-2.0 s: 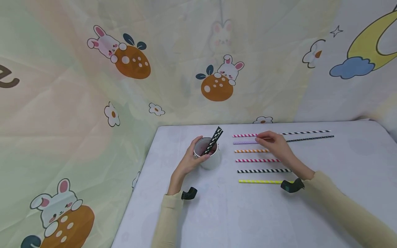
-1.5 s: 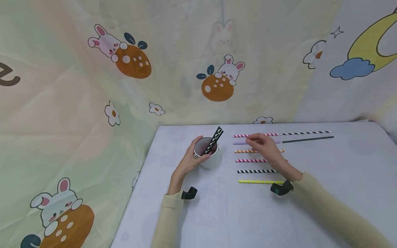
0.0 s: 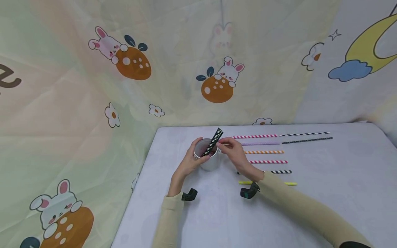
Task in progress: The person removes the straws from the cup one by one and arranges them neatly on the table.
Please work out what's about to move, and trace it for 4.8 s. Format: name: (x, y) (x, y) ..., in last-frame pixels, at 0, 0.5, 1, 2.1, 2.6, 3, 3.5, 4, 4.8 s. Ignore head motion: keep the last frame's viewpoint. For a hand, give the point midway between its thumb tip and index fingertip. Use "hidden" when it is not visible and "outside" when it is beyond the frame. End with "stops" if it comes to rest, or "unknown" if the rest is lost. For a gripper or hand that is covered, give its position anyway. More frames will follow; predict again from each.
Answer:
plain black straw: (215, 142) (214, 142) (214, 142) (219, 138) (225, 136) (229, 132) (243, 130) (266, 129) (286, 134)
right hand: (219, 143) (218, 143) (217, 142) (224, 135) (233, 129) (238, 127) (253, 125) (276, 126) (292, 133)

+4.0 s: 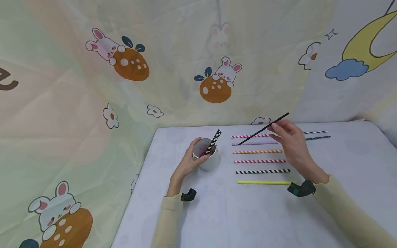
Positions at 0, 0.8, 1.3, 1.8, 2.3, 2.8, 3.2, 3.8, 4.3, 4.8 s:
plain black straw: (264, 129) (284, 133) (293, 138) (303, 141) (308, 146) stops
right hand: (273, 125) (290, 132) (291, 140) (297, 144) (300, 148) (303, 149) (302, 149) (302, 150) (301, 148) (293, 139)

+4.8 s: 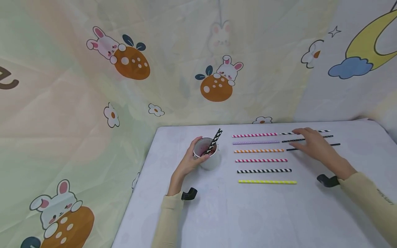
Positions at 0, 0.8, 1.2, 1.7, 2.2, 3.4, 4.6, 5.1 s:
right hand: (294, 139) (275, 132) (264, 131) (248, 134) (233, 139) (216, 142) (218, 139) (222, 135)

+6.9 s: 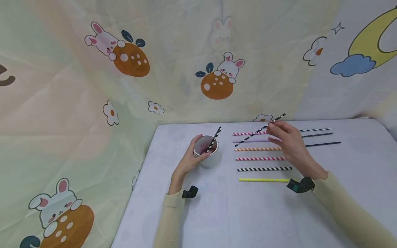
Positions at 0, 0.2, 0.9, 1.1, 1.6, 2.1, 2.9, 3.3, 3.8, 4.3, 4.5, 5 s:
black straw with white patches: (260, 130) (267, 130) (282, 137) (286, 138) (296, 145) (307, 149) (317, 153) (320, 155) stops
right hand: (271, 126) (277, 126) (290, 134) (294, 136) (297, 146) (301, 152) (307, 155) stops

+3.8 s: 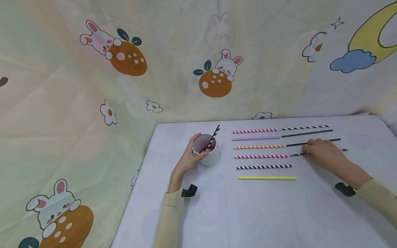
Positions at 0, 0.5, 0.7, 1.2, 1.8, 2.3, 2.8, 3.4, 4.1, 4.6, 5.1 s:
right hand: (309, 156) (309, 156) (309, 156) (309, 155) (296, 147) (282, 136) (264, 134) (249, 134) (234, 135) (222, 137) (216, 137)

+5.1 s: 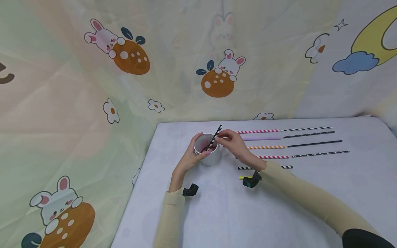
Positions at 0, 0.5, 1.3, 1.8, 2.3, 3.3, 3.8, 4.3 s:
black and white striped straw: (213, 138) (213, 138) (214, 138) (217, 134) (221, 131) (233, 126) (242, 126) (252, 129)
right hand: (218, 137) (217, 137) (218, 134) (221, 130) (226, 125) (242, 119) (251, 120) (261, 122)

